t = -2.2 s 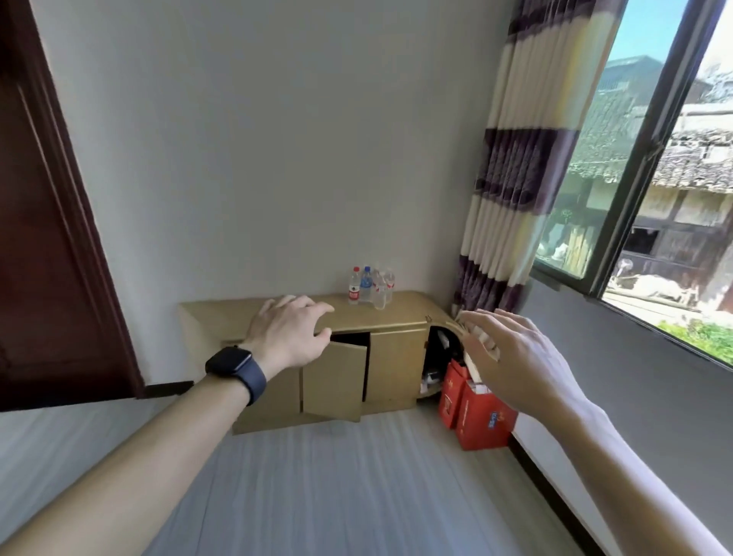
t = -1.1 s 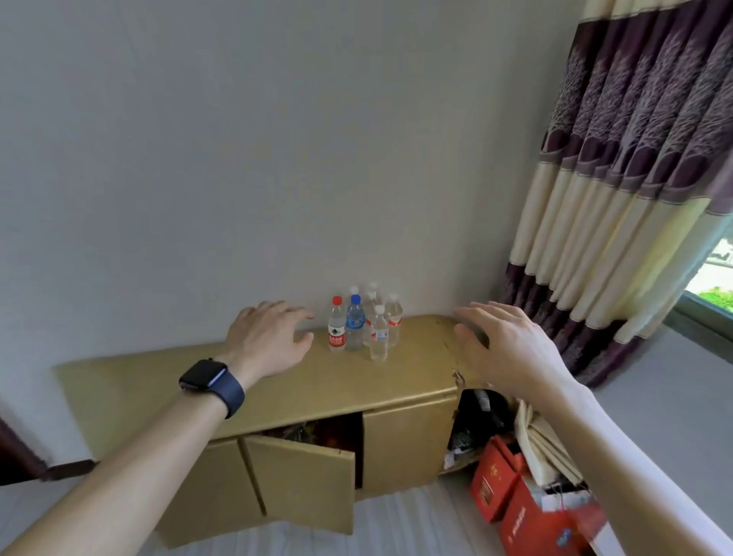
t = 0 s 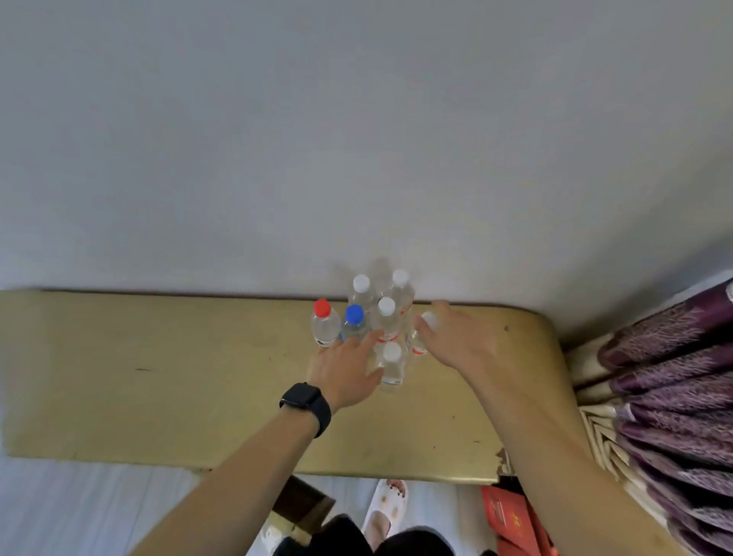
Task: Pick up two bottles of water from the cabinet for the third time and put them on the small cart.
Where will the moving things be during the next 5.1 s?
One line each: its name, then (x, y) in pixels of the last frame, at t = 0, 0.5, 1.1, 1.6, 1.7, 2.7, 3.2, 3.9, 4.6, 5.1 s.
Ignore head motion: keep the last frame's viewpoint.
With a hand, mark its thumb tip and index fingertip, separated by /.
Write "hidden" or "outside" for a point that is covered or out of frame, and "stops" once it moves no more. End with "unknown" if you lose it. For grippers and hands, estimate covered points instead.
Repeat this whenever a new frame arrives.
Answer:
clear water bottle with white cap: (392, 363) (390, 361) (350, 400) (354, 411) (357, 424) hidden hidden hidden hidden hidden
clear water bottle with white cap: (423, 335) (429, 353) (396, 402) (404, 433) (407, 465) hidden hidden hidden hidden hidden
left hand: (382, 365)/(382, 327) (397, 360)/(392, 332) (342, 392)/(340, 368) (347, 410)/(342, 386) (352, 419)/(348, 392) unknown
right hand: (417, 314)/(436, 310) (433, 345)/(451, 341) (379, 400)/(399, 382) (397, 436)/(414, 438) (406, 462)/(423, 469) unknown

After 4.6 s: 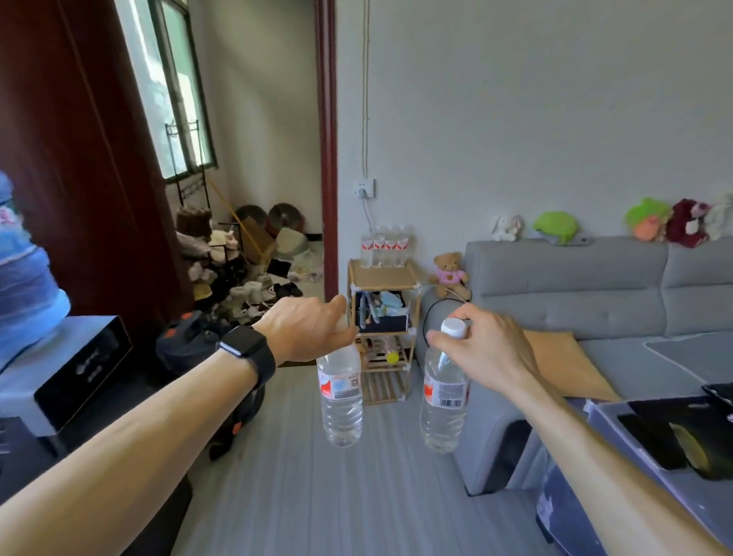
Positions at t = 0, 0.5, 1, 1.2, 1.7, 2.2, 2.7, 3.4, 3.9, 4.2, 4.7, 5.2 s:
clear water bottle with white cap: (340, 387) (371, 291) (392, 246) (391, 246) (392, 240) (393, 243) (392, 243) (393, 243) (395, 240) (394, 240) (394, 242) (392, 250)
clear water bottle with white cap: (444, 390) (440, 295) (431, 250) (429, 250) (416, 243) (406, 243) (404, 245) (405, 243) (405, 242) (405, 241) (406, 240) (405, 249)
left hand: (356, 322)/(332, 311) (381, 254)/(367, 249) (396, 220)/(385, 219) (399, 220)/(388, 220) (396, 225)/(389, 224) (393, 231)/(385, 232) (393, 235)/(392, 233) (396, 236)/(393, 232) (397, 233)/(394, 232) (397, 233)/(394, 232) (399, 240)/(387, 234) (399, 250)/(388, 247)
right hand: (430, 330)/(450, 330) (430, 257)/(440, 259) (426, 227)/(432, 227) (424, 226)/(429, 225) (414, 228)/(420, 229) (404, 233)/(406, 233) (407, 234)/(405, 232) (404, 234)/(403, 232) (406, 233)/(405, 231) (405, 232)/(405, 230) (403, 232)/(406, 231) (402, 246)/(406, 242)

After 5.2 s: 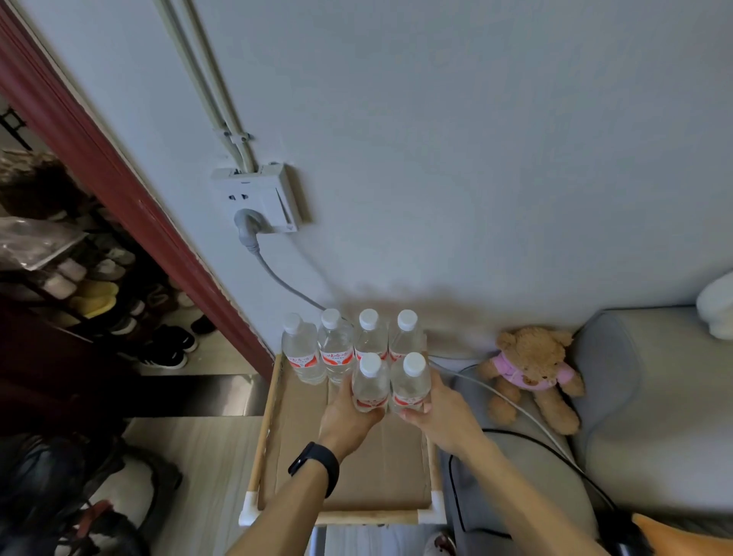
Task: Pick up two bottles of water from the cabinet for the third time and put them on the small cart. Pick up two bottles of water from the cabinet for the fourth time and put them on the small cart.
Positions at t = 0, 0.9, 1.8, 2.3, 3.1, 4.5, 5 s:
left hand: (386, 406)/(362, 369) (386, 399)/(361, 363) (388, 399)/(360, 363) (373, 427)/(345, 395) outside unknown
right hand: (395, 406)/(417, 359) (396, 404)/(416, 360) (392, 401)/(413, 359) (416, 431)/(423, 409) outside unknown

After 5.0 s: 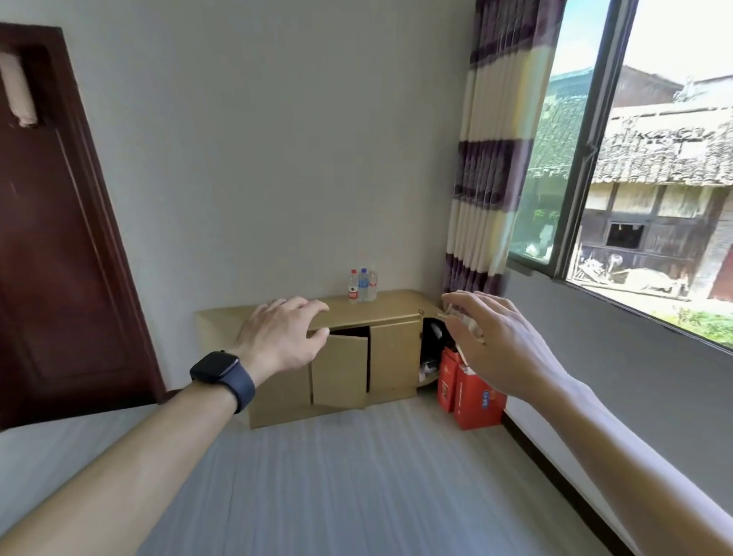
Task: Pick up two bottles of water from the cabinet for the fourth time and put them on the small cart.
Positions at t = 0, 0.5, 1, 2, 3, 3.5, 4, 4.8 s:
clear water bottle with white cap: hidden (371, 286) (371, 286) (371, 286) (371, 281) (377, 287) (381, 292) (388, 292)
clear water bottle with white cap: hidden hidden hidden (383, 236) (369, 258) (390, 262) (393, 262) (398, 262)
left hand: (328, 325)/(328, 303) (372, 263)/(369, 254) (385, 248)/(383, 242) (363, 255)/(360, 255) (372, 266)/(368, 264) (376, 270)/(376, 268) (381, 272)/(380, 272) (389, 272)/(385, 272)
right hand: (451, 315)/(443, 293) (445, 250)/(440, 239) (441, 238)/(438, 231) (406, 245)/(402, 245) (368, 261)/(370, 264) (392, 269)/(394, 270) (394, 269)/(398, 270) (408, 270)/(412, 271)

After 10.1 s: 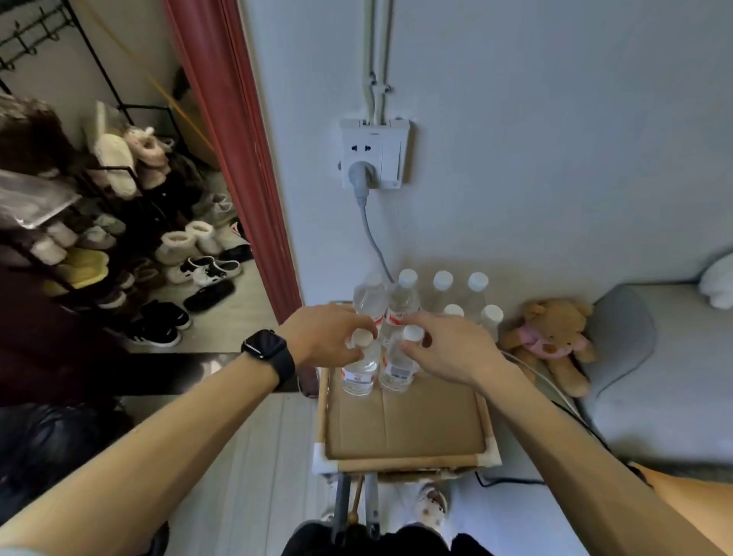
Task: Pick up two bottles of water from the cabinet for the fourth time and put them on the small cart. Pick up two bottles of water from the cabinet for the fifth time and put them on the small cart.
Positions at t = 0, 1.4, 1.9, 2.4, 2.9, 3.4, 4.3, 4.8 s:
clear water bottle with white cap: (361, 365) (365, 356) (373, 345) (374, 344) (374, 344) (374, 342) hidden hidden
clear water bottle with white cap: (401, 360) (400, 358) (407, 348) (407, 346) (407, 345) (409, 343) hidden hidden
left hand: (365, 349)/(376, 331) (376, 343)/(369, 318) (385, 333)/(374, 311) (385, 346)/(376, 307) (385, 347)/(373, 309) (387, 348)/(375, 308) outside unknown
right hand: (402, 335)/(398, 316) (399, 339)/(404, 319) (410, 326)/(419, 317) (408, 321)/(416, 307) (408, 328)/(414, 309) (411, 335)/(418, 298) outside unknown

